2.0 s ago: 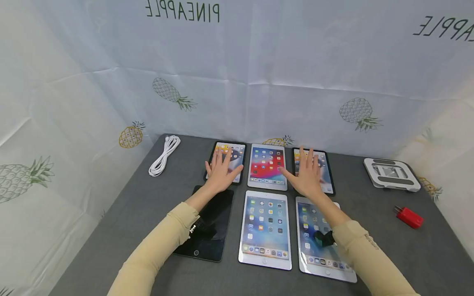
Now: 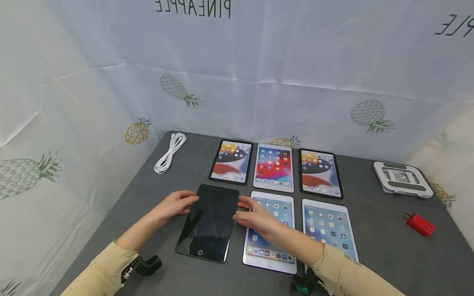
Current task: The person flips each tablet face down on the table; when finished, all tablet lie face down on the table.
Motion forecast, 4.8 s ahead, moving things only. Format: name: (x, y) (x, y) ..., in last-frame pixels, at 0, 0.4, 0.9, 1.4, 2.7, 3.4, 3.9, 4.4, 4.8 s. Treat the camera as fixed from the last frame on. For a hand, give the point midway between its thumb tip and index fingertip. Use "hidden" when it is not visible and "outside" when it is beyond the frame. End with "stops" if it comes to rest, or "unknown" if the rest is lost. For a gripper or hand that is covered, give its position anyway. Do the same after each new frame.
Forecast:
space gray tablet with black front and home button: (209, 222) (208, 222) (208, 220) (212, 217) (229, 218) (232, 219) (225, 219) (217, 218) (215, 219)
left hand: (195, 198) (195, 198) (195, 195) (205, 189) (232, 231) (238, 237) (234, 238) (235, 243) (233, 246)
right hand: (236, 208) (236, 210) (236, 211) (229, 196) (235, 177) (238, 179) (232, 176) (235, 188) (233, 190)

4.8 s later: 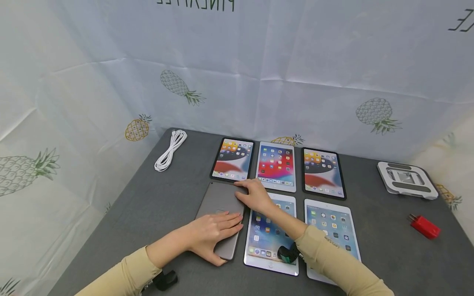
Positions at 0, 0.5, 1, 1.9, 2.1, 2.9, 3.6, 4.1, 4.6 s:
left hand: (234, 247) (234, 246) (234, 247) (247, 230) (248, 218) (247, 218) (246, 217) (251, 214) (256, 220)
right hand: (234, 190) (232, 191) (233, 192) (248, 190) (266, 191) (304, 217) (304, 219) unknown

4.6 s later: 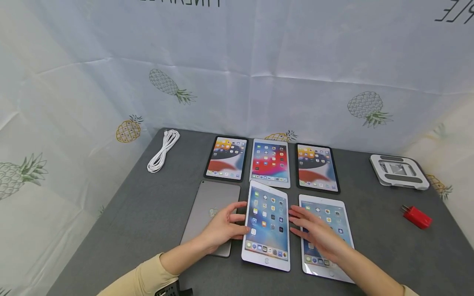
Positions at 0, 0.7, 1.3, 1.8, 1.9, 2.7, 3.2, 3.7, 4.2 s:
left hand: (250, 218) (253, 219) (260, 223) (268, 238) (268, 237) (267, 241) (285, 249) (293, 254) (292, 259)
right hand: (294, 213) (245, 184) (252, 185) (259, 178) (259, 176) (264, 173) (277, 176) (287, 180) (286, 191)

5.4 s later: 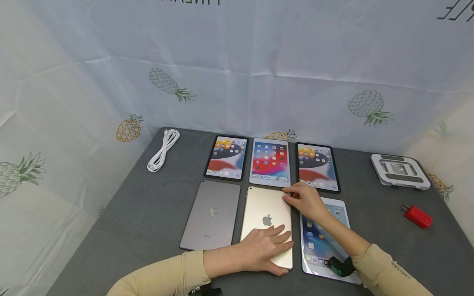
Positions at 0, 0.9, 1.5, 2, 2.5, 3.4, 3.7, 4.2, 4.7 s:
left hand: (292, 261) (295, 254) (300, 240) (301, 237) (302, 235) (307, 247) (307, 247) (307, 249) (321, 250)
right hand: (284, 196) (296, 192) (342, 205) (353, 216) (353, 218) (341, 215) (317, 195) (293, 201) (303, 193)

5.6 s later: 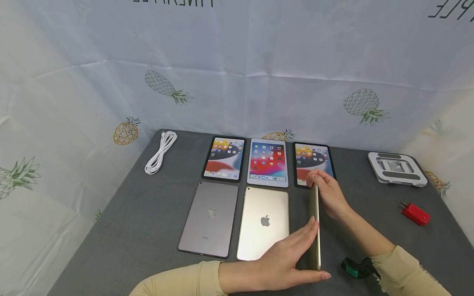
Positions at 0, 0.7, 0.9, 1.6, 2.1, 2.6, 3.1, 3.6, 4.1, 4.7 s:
gold tablet with white front: (315, 227) (316, 226) (316, 226) (320, 227) (325, 230) (330, 232) (330, 235) (328, 237) stops
left hand: (324, 255) (321, 256) (318, 257) (319, 258) (321, 261) (323, 264) (323, 268) stops
right hand: (311, 177) (315, 180) (316, 180) (326, 181) (335, 184) (344, 189) (346, 196) (343, 203) stops

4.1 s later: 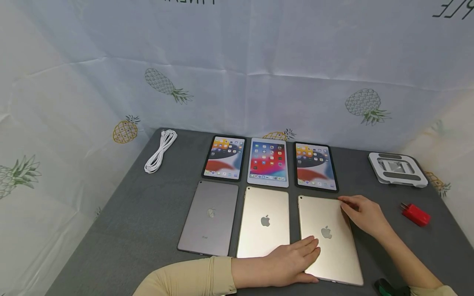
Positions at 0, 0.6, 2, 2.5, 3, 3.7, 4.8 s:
right hand: (343, 205) (344, 206) (288, 172) (266, 171) (246, 175) (239, 175) (240, 174)

